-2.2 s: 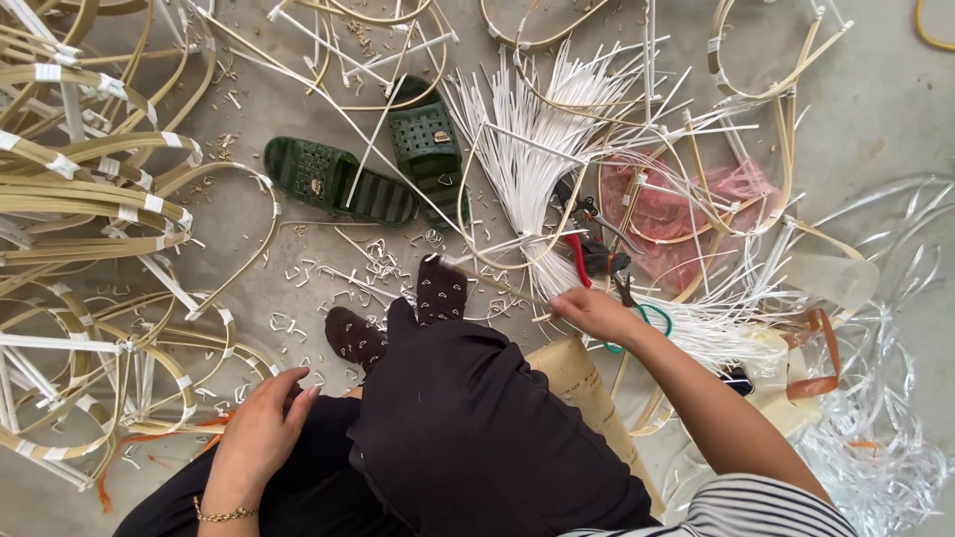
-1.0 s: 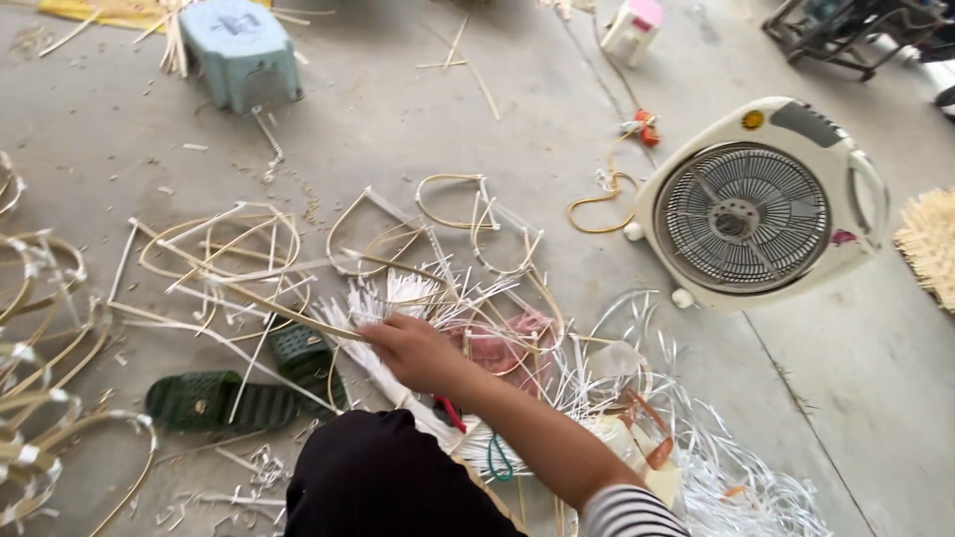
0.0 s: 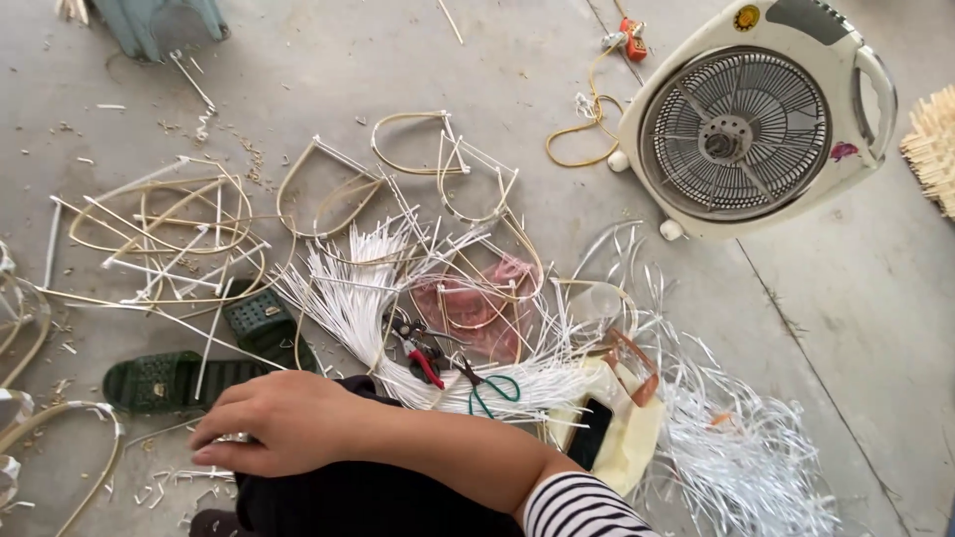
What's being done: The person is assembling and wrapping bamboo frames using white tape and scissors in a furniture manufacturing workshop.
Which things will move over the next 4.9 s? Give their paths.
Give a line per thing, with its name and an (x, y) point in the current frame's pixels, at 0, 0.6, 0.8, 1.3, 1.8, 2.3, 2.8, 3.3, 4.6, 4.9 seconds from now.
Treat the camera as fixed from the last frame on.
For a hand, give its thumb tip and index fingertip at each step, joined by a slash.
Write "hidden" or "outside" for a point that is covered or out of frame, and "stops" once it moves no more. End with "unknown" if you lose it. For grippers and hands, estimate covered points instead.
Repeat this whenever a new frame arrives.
thin white binding strip: hidden (396, 311) (357, 301) hidden hidden hidden hidden hidden hidden hidden
U-shaped bamboo frame with loose crossbars: (354, 213) (354, 213) (354, 213) (356, 239) (345, 146) outside outside outside outside hidden
white-wrapped crossbar: hidden hidden hidden hidden hidden hidden hidden hidden (350, 484) (449, 290)
left hand: outside/(317, 532) outside outside outside outside/(183, 535) outside outside outside outside outside
right hand: (205, 469)/(207, 456) (418, 319)/(416, 320) (383, 304)/(384, 299) (382, 289)/(384, 285) (457, 173)/(446, 190) outside outside (342, 455)/(289, 417) outside (504, 399)/(491, 377)

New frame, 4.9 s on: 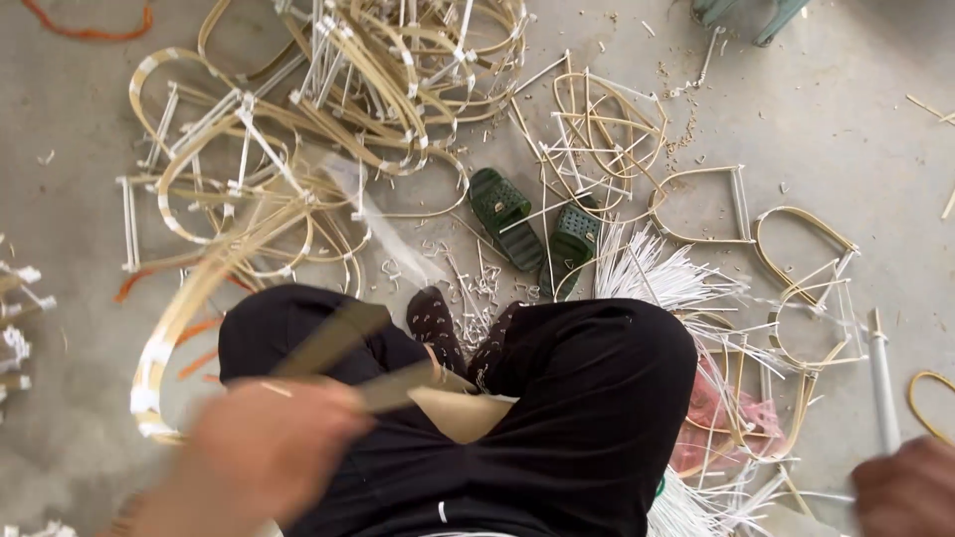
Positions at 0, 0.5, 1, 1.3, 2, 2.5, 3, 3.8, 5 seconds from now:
U-shaped bamboo frame with loose crossbars: (269, 306) (492, 237) (464, 226) (387, 224) (381, 216) (404, 216) (453, 203) (466, 212) (440, 210)
white-wrapped crossbar: (883, 388) (700, 312) (705, 319) (658, 317) hidden hidden hidden hidden hidden
left hand: (339, 421)/(340, 415) (324, 167)/(369, 215) (356, 166)/(391, 176) (333, 181)/(350, 186) (337, 183)/(347, 188) (370, 181)/(374, 171) (426, 192)/(430, 187) (428, 179)/(432, 185) (400, 176)/(398, 187)
right hand: (797, 498)/(803, 472) (650, 397)/(650, 377) (668, 382)/(668, 369) (714, 334)/(712, 310) (655, 305)/(673, 272) (585, 370)/(586, 364) (573, 351)/(575, 345) (543, 366)/(542, 367) (667, 447)/(676, 453)

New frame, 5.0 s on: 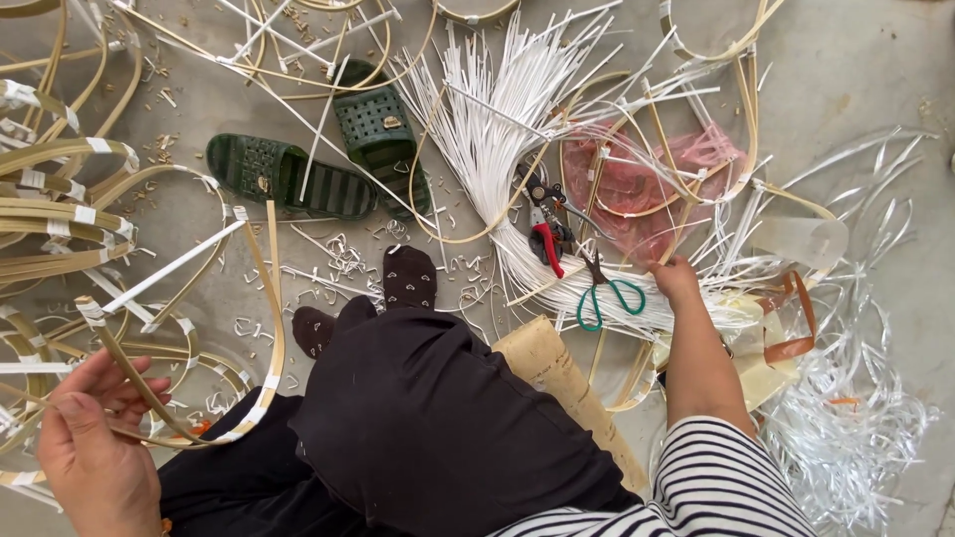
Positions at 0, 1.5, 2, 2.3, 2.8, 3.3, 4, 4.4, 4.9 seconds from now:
U-shaped bamboo frame with loose crossbars: (194, 336) (200, 306) (382, 195) (426, 187) (446, 186) stops
U-shaped bamboo frame with white crossbars: (698, 149) (774, 210) (637, 217) (665, 216) (674, 207) (500, 161) (238, 264) (300, 489) (337, 506)
left hand: (71, 401)/(114, 371) (93, 356)/(126, 319) (313, 190)/(309, 176) (386, 154)/(376, 149) (460, 206)/(438, 189) (395, 140)/(394, 118) (37, 292)/(71, 285) outside outside
right hand: (650, 263)/(663, 257) (701, 255)/(711, 252) (722, 275)/(701, 283) (756, 265)/(725, 285) (751, 247)/(716, 273) (615, 190)/(574, 222) (490, 203)/(494, 169) outside/(371, 533) (588, 465)/(588, 454)

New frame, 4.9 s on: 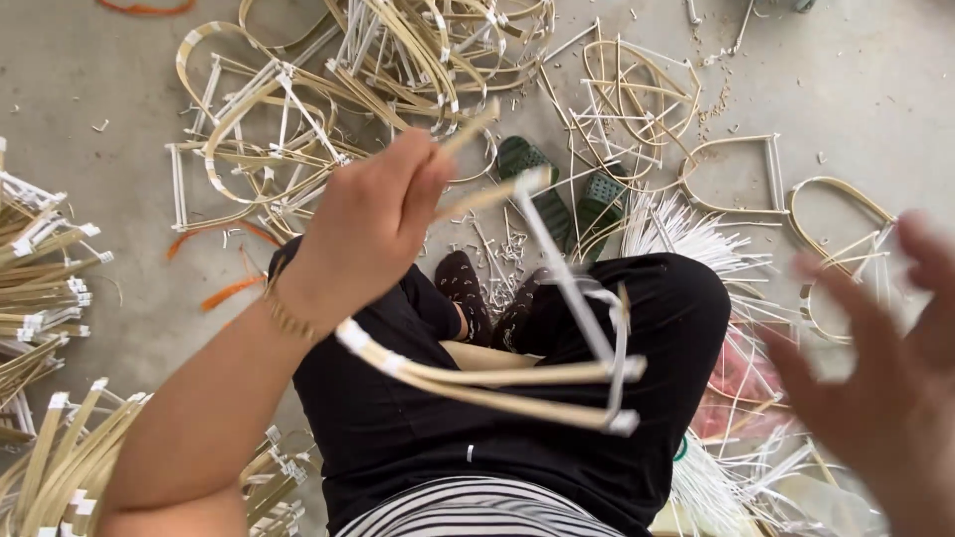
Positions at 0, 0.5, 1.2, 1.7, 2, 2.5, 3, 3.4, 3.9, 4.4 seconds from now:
U-shaped bamboo frame with white crossbars: (492, 313) (532, 321) (438, 126) (617, 280) (617, 280) (617, 280) (617, 280) (617, 280) hidden hidden
white-wrapped crossbar: (618, 358) (679, 309) (891, 434) (738, 357) (834, 110) (818, 78) (801, 45) (787, 18) stops
U-shaped bamboo frame with white crossbars: (734, 176) (734, 176) (734, 176) (734, 176) (734, 176) (725, 172) (799, 178) (717, 186) (609, 193) (704, 234)
left hand: (448, 165)/(423, 180) (534, 278)/(539, 218) (479, 169)/(491, 154) (638, 276)/(636, 261) (542, 258)/(535, 252) (478, 320)/(471, 300) (492, 295)/(490, 274) (589, 186)/(590, 194) (544, 229)/(553, 211) (559, 228)/(557, 193)
right hand: (768, 320)/(823, 259) (596, 428)/(624, 420) (849, 452)/(833, 441) (760, 379)/(746, 396) (844, 149)/(845, 157) (672, 220)/(670, 214) (802, 189)/(819, 186) (783, 252)/(803, 241) (688, 328)/(687, 260) (688, 345)/(699, 325)

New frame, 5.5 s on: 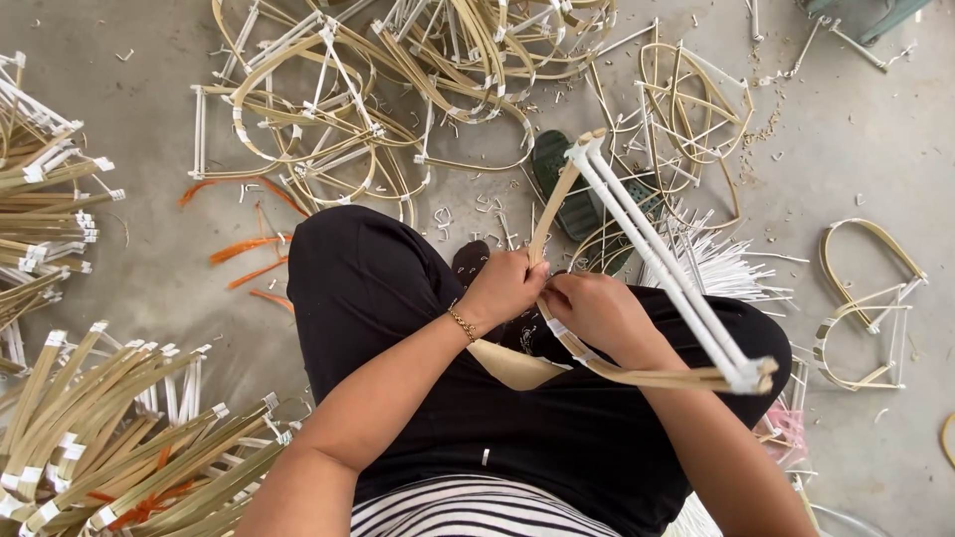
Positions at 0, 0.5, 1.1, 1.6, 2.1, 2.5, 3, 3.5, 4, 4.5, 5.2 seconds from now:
U-shaped bamboo frame with white crossbars: (634, 283) (630, 272) (628, 316) (594, 274) (634, 249) (641, 239) (591, 259) (603, 248) (606, 250) (581, 279) (593, 312)
left hand: (547, 266)/(538, 272) (544, 265)/(535, 274) (549, 273)/(539, 279) (534, 261)/(536, 275) (508, 235)/(509, 236) (518, 257)/(513, 260) (513, 259)/(498, 270) (514, 254)/(496, 269) (529, 265)/(502, 284) (526, 240)/(514, 226) (541, 297)/(539, 260)
right hand: (543, 298)/(559, 301) (552, 302)/(555, 298) (549, 299)/(552, 297) (590, 280)/(595, 282) (610, 289)/(605, 275) (618, 285)/(612, 267) (651, 284)/(644, 267) (661, 279)/(653, 266) (670, 273)/(661, 264) (628, 308)/(631, 293) (662, 303)/(646, 292)

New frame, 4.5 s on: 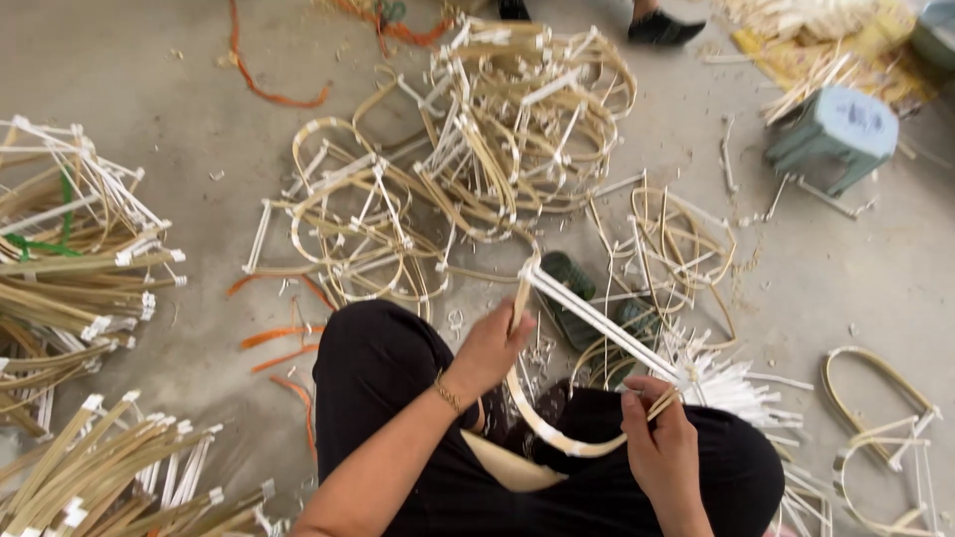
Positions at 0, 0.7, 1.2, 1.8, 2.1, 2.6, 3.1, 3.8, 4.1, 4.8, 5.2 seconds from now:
U-shaped bamboo frame with white crossbars: (585, 365) (596, 394) (550, 358) (558, 352) (658, 390) (709, 429) (527, 238) hidden hidden hidden hidden
U-shaped bamboo frame with white crossbars: (883, 474) (883, 474) (883, 474) (883, 474) (883, 474) (883, 474) (883, 474) (883, 474) (883, 474) (883, 474) (851, 426)
left hand: (536, 329)/(526, 318) (549, 371)/(548, 343) (502, 319)/(505, 314) (487, 294)/(506, 271) (543, 372)/(551, 328) (626, 466)/(651, 381) (474, 224)/(477, 234) (482, 330)/(481, 313) (442, 346)/(442, 329) (334, 363)/(339, 343) (383, 342)/(384, 322)
right hand: (629, 395)/(631, 382) (660, 394)/(645, 384) (684, 404)/(683, 368) (619, 452)/(627, 431) (650, 425)/(638, 413) (637, 415)/(614, 381) (639, 431)/(650, 390) (734, 450)/(720, 425) (721, 493)/(713, 484) (788, 471)/(849, 485) (767, 439)/(773, 445)

